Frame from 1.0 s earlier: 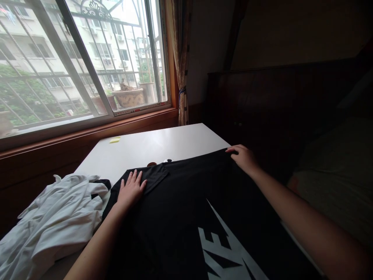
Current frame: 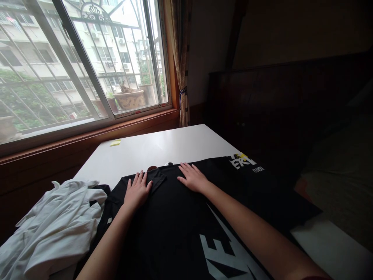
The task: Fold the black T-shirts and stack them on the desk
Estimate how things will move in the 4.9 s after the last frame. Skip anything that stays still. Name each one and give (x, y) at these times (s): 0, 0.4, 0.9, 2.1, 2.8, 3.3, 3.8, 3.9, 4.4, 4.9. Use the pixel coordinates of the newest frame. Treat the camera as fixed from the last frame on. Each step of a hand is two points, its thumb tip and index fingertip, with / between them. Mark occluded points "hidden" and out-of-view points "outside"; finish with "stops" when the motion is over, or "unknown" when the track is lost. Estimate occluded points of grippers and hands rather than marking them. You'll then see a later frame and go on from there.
black Nike T-shirt: (188, 222) (188, 222) (188, 219) (186, 211) (186, 213) (187, 215) (188, 216) (187, 216) stops
left hand: (151, 182)/(146, 172) (151, 182)/(146, 173) (150, 181)/(145, 172) (144, 177)/(138, 170) (144, 177)/(138, 170) (137, 175)/(136, 169) (142, 208)/(142, 193) stops
right hand: (178, 177)/(179, 166) (194, 169)/(195, 165) (192, 168)/(193, 161) (197, 157)/(201, 150) (215, 168)/(214, 159) (219, 167)/(216, 160) (221, 166)/(218, 160) (222, 166)/(219, 160) (226, 165)/(223, 158) (235, 197)/(228, 182)

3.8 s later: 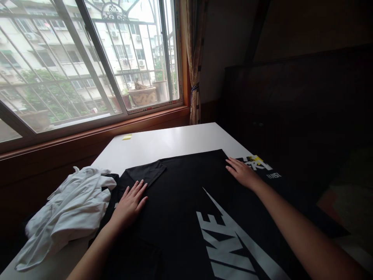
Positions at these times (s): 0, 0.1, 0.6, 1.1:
right hand: (227, 167)/(225, 160) (228, 167)/(226, 161) (232, 166)/(230, 159) (238, 200)/(233, 184)

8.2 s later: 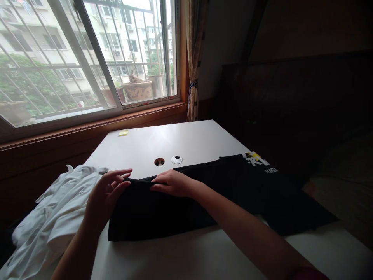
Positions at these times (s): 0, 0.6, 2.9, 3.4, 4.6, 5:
black Nike T-shirt: (188, 200) (186, 200) (189, 195) (189, 194) (193, 193) (193, 194)
left hand: (129, 183)/(124, 173) (134, 183)/(134, 176) (133, 179)/(132, 179) (135, 179)/(136, 172) (146, 217)/(153, 201) (113, 231)/(132, 215)
right hand: (153, 191)/(150, 190) (181, 181)/(181, 175) (239, 153)/(239, 156) (241, 156)/(243, 152) (253, 187)/(245, 176) (286, 209)/(273, 195)

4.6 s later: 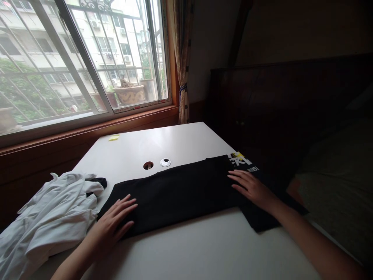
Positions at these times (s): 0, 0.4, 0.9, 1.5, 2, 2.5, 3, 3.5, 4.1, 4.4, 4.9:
black Nike T-shirt: (178, 194) (177, 196) (179, 200) (186, 211) (183, 203) (183, 202) (182, 202) (181, 202) (180, 204) (177, 209) (178, 213)
left hand: (131, 221)/(138, 205) (97, 237)/(116, 220) (88, 243)/(98, 229) (105, 195)/(103, 184) (142, 231)/(151, 217) (132, 235)/(140, 223) (125, 239)/(129, 237) (123, 239)/(127, 241) (115, 235)/(120, 236) (105, 243)/(105, 243) (150, 216)/(155, 197)
right hand: (234, 186)/(227, 176) (263, 205)/(252, 192) (274, 188)/(264, 182) (254, 152)/(253, 150) (219, 186)/(215, 184) (181, 239)/(179, 231) (194, 222)/(188, 225) (178, 241)/(176, 236) (192, 236)/(188, 237) (209, 239)/(206, 239) (194, 206)/(184, 194)

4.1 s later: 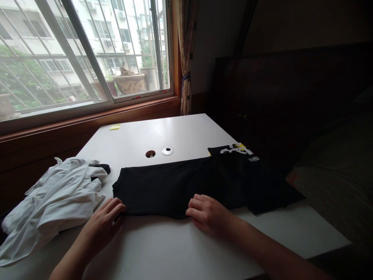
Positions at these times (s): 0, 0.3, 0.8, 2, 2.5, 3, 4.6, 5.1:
black Nike T-shirt: (182, 188) (179, 192) (180, 196) (178, 193) (179, 194) (180, 194) (183, 191) (166, 194)
left hand: (120, 215)/(125, 215) (111, 221)/(112, 221) (153, 198)/(158, 181) (133, 180)/(130, 169) (133, 180)/(130, 169) (132, 180)/(131, 170) (121, 181)/(122, 173) (123, 181)/(123, 174)
right hand: (193, 217)/(189, 218) (210, 219)/(207, 219) (196, 190)/(186, 180) (229, 163)/(228, 155) (239, 164)/(241, 158) (241, 172)/(249, 174) unknown

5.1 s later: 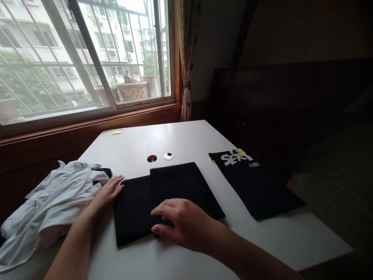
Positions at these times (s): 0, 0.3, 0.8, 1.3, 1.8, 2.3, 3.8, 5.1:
black Nike T-shirt: (168, 199) (165, 202) (169, 196) (170, 209) (171, 209) (171, 209) (175, 217) (175, 218)
left hand: (124, 185)/(125, 178) (125, 184)/(126, 178) (129, 189)/(135, 188) (134, 194)/(138, 196) (150, 193)/(156, 190) (147, 189)/(151, 182) (151, 200)/(157, 203) (152, 203)/(157, 202)
right hand: (159, 221)/(154, 209) (183, 197)/(177, 189) (194, 196)/(189, 179) (201, 187)/(197, 176) (183, 235)/(174, 213) (191, 249)/(173, 216) (185, 191)/(182, 181) (194, 186)/(201, 193)

